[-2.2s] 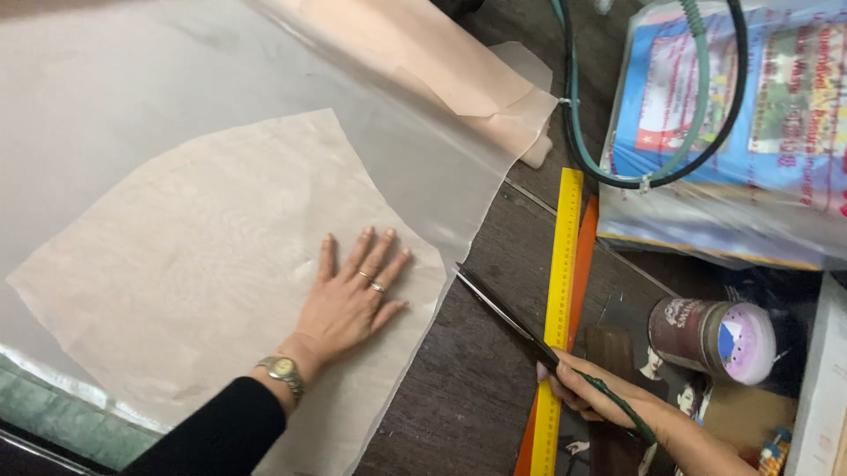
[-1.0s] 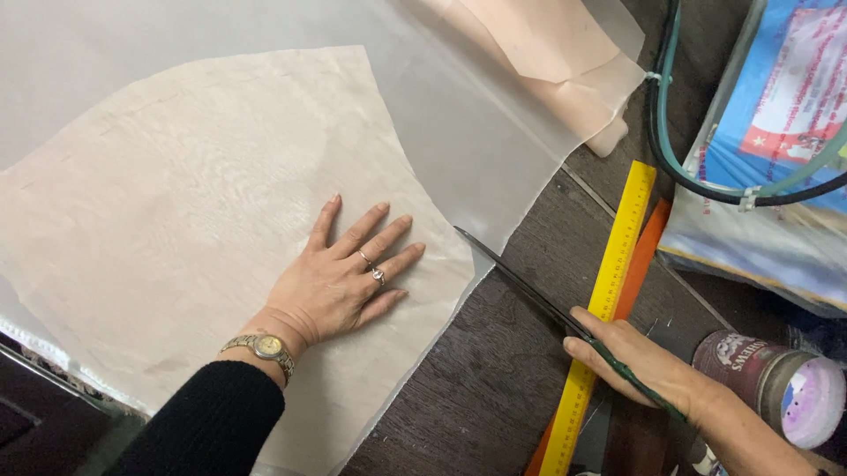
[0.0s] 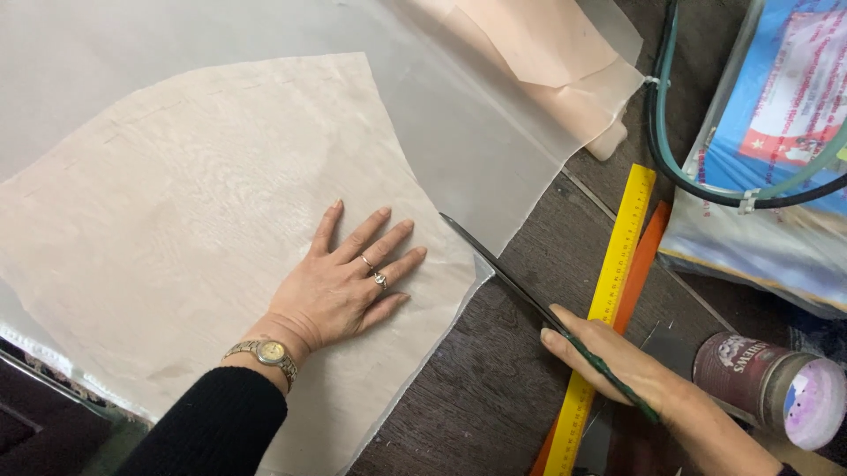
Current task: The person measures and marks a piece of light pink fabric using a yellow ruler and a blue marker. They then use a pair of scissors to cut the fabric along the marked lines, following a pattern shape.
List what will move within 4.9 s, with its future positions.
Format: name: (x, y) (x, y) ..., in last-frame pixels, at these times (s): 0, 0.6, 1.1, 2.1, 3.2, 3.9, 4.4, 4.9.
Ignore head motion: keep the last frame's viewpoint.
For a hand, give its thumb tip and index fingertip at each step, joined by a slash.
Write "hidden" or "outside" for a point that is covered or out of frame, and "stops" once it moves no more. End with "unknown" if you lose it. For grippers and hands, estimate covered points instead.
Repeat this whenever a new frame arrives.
large green-handled scissors: (545, 315) (535, 321) (510, 310) (489, 292) (469, 281) (453, 253) (439, 230) (427, 215)
left hand: (408, 298)/(425, 252) (407, 299)/(423, 251) (408, 299)/(421, 249) (369, 198)/(391, 150) (369, 192)/(386, 134) (370, 193)/(378, 125) (370, 193)/(375, 120) (369, 193)/(372, 119)
right hand: (540, 333)/(540, 340) (528, 341)/(535, 358) (500, 325)/(513, 304) (477, 306)/(501, 290) (452, 288)/(475, 283) (432, 260)/(448, 286) (420, 238)/(432, 277) (402, 217)/(407, 248)

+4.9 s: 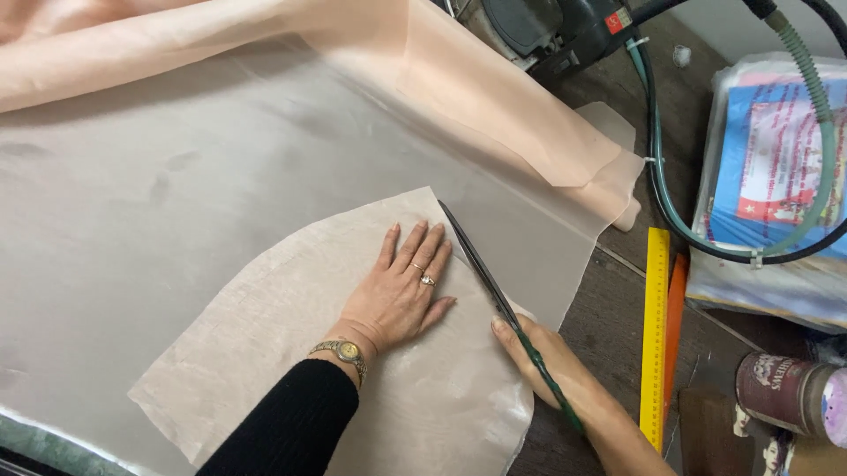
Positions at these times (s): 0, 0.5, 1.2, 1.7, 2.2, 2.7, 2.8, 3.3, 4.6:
large green-handled scissors: (508, 313) (502, 304) (494, 300) (494, 303) (579, 382) (621, 461) (619, 455) outside outside
large sheer light pink fabric sheet: (278, 178) (278, 178) (278, 178) (278, 178) (278, 178) (278, 178) (278, 178) (278, 178) (332, 303)
left hand: (455, 302)/(450, 242) (454, 301)/(449, 241) (455, 301)/(450, 238) (455, 301)/(449, 241) (453, 300)/(448, 244) (527, 384)/(536, 324) (526, 387)/(536, 328) (458, 453)/(451, 402) outside
right hand: (494, 322)/(492, 341) (487, 310)/(477, 287) (479, 300)/(492, 330) (479, 298)/(495, 337) (565, 383)/(578, 427) (604, 465)/outside (605, 465)/outside outside outside

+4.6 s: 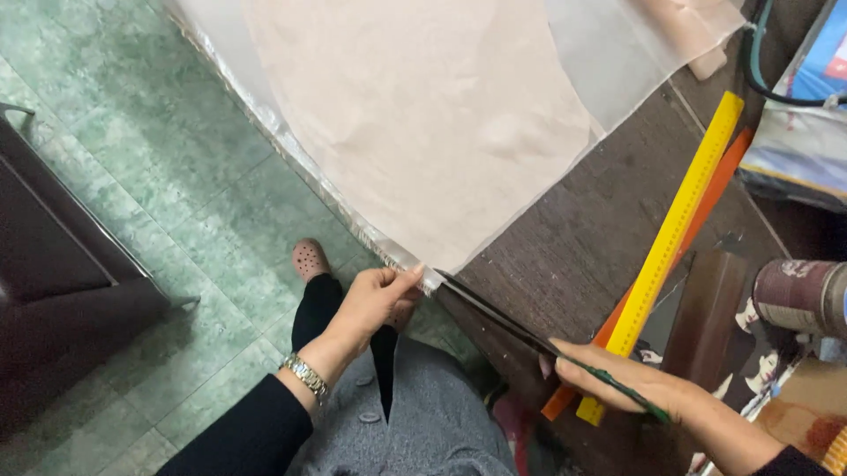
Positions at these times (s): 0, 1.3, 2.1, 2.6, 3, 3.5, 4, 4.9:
large green-handled scissors: (543, 346) (517, 339) (500, 320) (501, 316) (485, 303) (478, 298) (457, 289) (451, 289)
narrow strip of pink fabric: hidden (425, 278) (418, 277) (417, 277) (398, 261) (399, 260) (395, 260) (382, 257)
large sheer light pink fabric sheet: (397, 79) (394, 105) (392, 92) (395, 89) (394, 82) (398, 81) (392, 64) (393, 65)
left hand: (422, 268)/(419, 292) (429, 285)/(416, 299) (431, 287)/(422, 298) (426, 283)/(415, 294) (382, 241)/(375, 254) (384, 244)/(386, 249) (384, 245)/(380, 256) (370, 234)/(371, 241)
right hand: (558, 367)/(547, 377) (521, 357)/(527, 374) (499, 337)/(504, 355) (500, 334)/(518, 350) (483, 319)/(492, 337) (476, 314)/(500, 331) (454, 302)/(455, 317) (449, 301)/(462, 324)

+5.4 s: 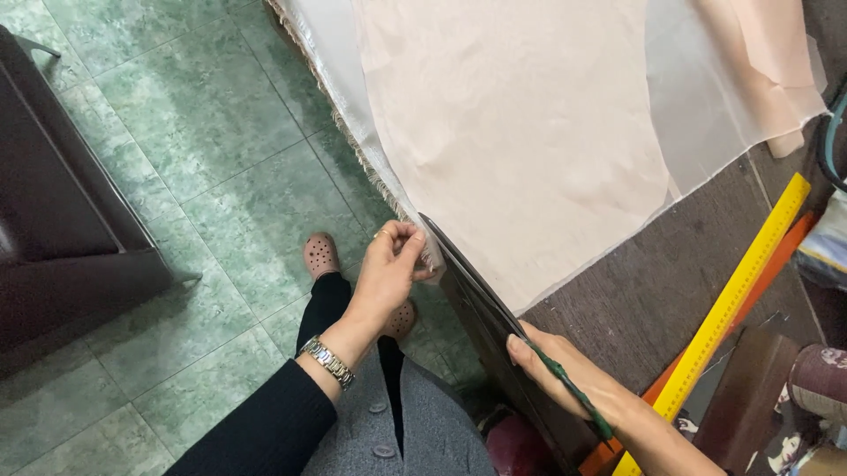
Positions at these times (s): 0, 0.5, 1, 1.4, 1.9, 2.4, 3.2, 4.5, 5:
large green-handled scissors: (511, 324) (509, 325) (498, 314) (492, 304) (485, 300) (476, 285) (465, 281) (431, 244) (423, 230)
narrow strip of pink fabric: (429, 257) (431, 252) (431, 255) (429, 252) (409, 225) (414, 226) (397, 202) (383, 188) (384, 189)
large sheer light pink fabric sheet: (463, 79) (468, 81) (467, 55) (458, 40) (455, 17) outside outside outside outside
left hand: (422, 233)/(421, 240) (426, 234)/(424, 242) (426, 240)/(424, 245) (427, 240)/(426, 246) (398, 201)/(399, 209) (405, 209)/(404, 216) (391, 176)/(385, 186) (381, 165)/(375, 177) (383, 171)/(381, 177)
right hand: (510, 338)/(521, 364) (508, 337)/(517, 363) (497, 325)/(507, 355) (490, 318)/(508, 348) (487, 313)/(491, 345) (476, 299)/(479, 333) (461, 288)/(461, 326) (428, 248)/(423, 291) (415, 233)/(414, 275)

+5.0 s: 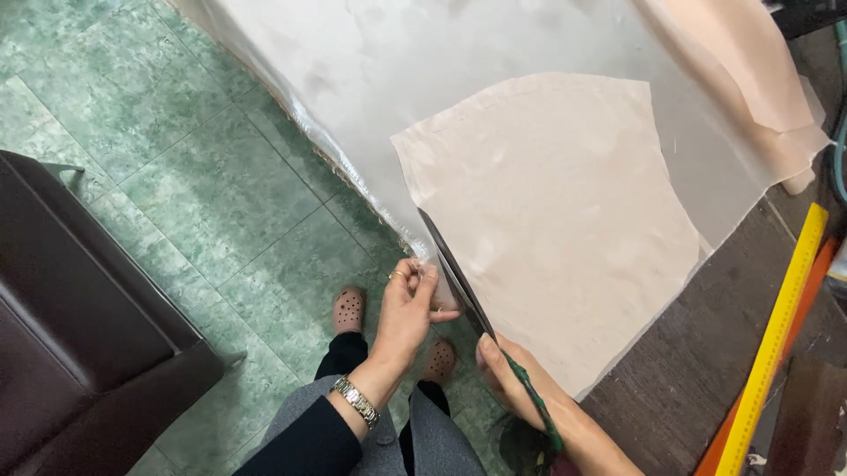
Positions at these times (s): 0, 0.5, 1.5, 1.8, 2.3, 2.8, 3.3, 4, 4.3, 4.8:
large green-handled scissors: (486, 327) (474, 309) (467, 310) (461, 295) (448, 269) (442, 254) (502, 283) (519, 283) (443, 336) (299, 344)
narrow strip of pink fabric: (438, 287) (423, 271) (421, 274) (421, 272) (418, 269) (414, 266) (406, 253) (411, 175) (369, 155) (309, 83)
large sheer light pink fabric sheet: (450, 59) (440, 62) (430, 54) (429, 52) (419, 47) (411, 52) (405, 53) (356, 33) (350, 2) outside
left hand: (434, 271)/(433, 276) (430, 266)/(439, 269) (424, 264)/(414, 282) (423, 262)/(419, 277) (422, 260)/(411, 276) (423, 264)/(416, 277) (411, 251)/(404, 266) (420, 182)/(409, 197) (384, 177)/(385, 193) (314, 103)/(314, 131)
right hand: (481, 335)/(484, 368) (475, 316)/(479, 355) (458, 311)/(472, 348) (453, 297)/(463, 337) (441, 270)/(453, 318) (432, 256)/(445, 298) (497, 289)/(512, 336) (512, 326)/(519, 285) (447, 346)/(405, 352) (324, 367)/(257, 352)

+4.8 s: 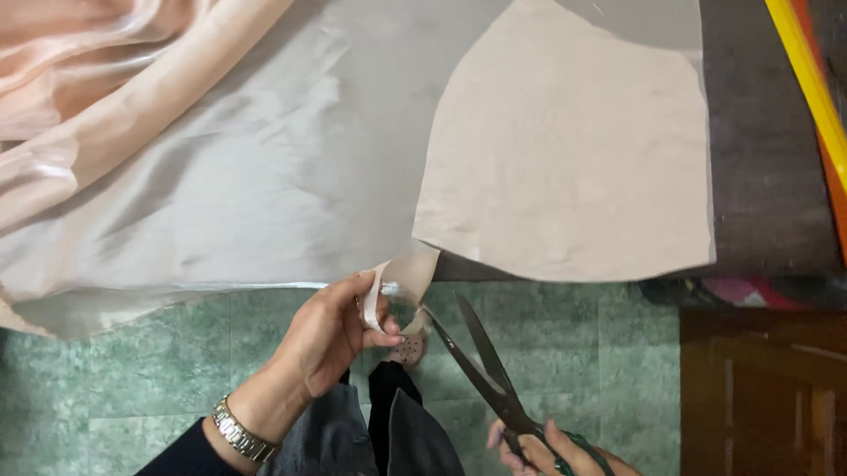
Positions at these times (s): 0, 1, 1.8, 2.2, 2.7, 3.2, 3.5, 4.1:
large green-handled scissors: (510, 410) (415, 366) (441, 333) (539, 334) (601, 322) (561, 322) (496, 336) (494, 370)
narrow strip of pink fabric: (392, 288) (318, 310) (313, 142) (846, 74) outside (799, 106) stops
large sheer light pink fabric sheet: (251, 145) (267, 145) outside outside outside outside (288, 104) (301, 100)
left hand: (372, 275)/(391, 290) (316, 314)/(306, 328) (452, 135)/(411, 120) outside outside (428, 191)/(438, 193) (396, 313)/(405, 297) (404, 319)/(407, 328)
right hand: (545, 409)/(491, 441) (441, 378)/(395, 408) (436, 356)/(415, 375) (527, 348)/(517, 361) (595, 333)/(579, 349) (540, 331)/(539, 342) (474, 346)/(477, 365) (473, 378)/(476, 397)

